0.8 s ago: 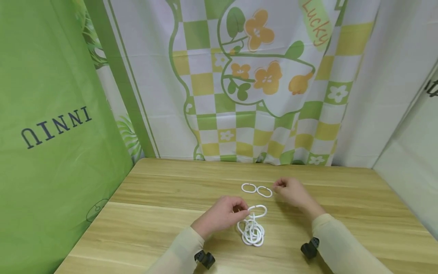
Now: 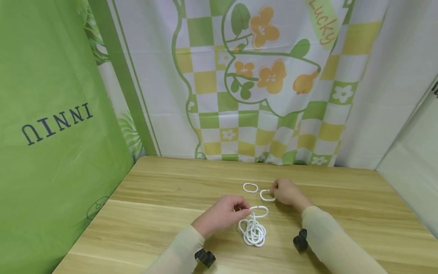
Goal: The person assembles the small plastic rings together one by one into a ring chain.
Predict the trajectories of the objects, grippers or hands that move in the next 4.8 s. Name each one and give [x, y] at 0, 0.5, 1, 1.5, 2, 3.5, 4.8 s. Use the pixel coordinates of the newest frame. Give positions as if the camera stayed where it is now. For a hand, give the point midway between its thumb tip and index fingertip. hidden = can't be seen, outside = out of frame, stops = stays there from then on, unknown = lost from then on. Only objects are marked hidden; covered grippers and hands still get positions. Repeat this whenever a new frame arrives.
white plastic ring: [268, 196] [265, 197] [264, 209] [264, 216] [261, 217] [260, 214] [259, 214]
white plastic ring: [250, 187] [250, 187] [250, 187] [250, 187] [250, 187] [251, 188] [256, 197]
right hand: [275, 191] [270, 191] [266, 202] [265, 208] [265, 208] [259, 188] [259, 190]

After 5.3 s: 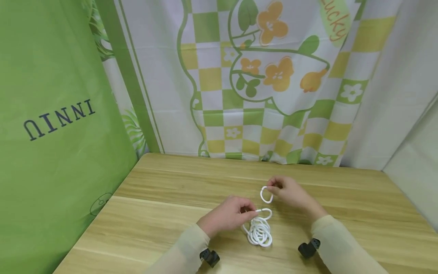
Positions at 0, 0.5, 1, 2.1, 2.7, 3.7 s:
white plastic ring chain: [259, 230] [259, 231] [259, 230] [262, 233] [261, 212] [283, 213]
white plastic ring: [264, 214] [264, 216] [265, 213] [274, 221] [306, 196] [325, 199]
white plastic ring: [267, 195] [268, 200] [268, 209] [276, 206] [321, 187] [333, 189]
left hand: [259, 214] [259, 214] [259, 212] [260, 214] [237, 216] [238, 210]
right hand: [269, 188] [269, 192] [269, 201] [279, 197] [326, 180] [340, 183]

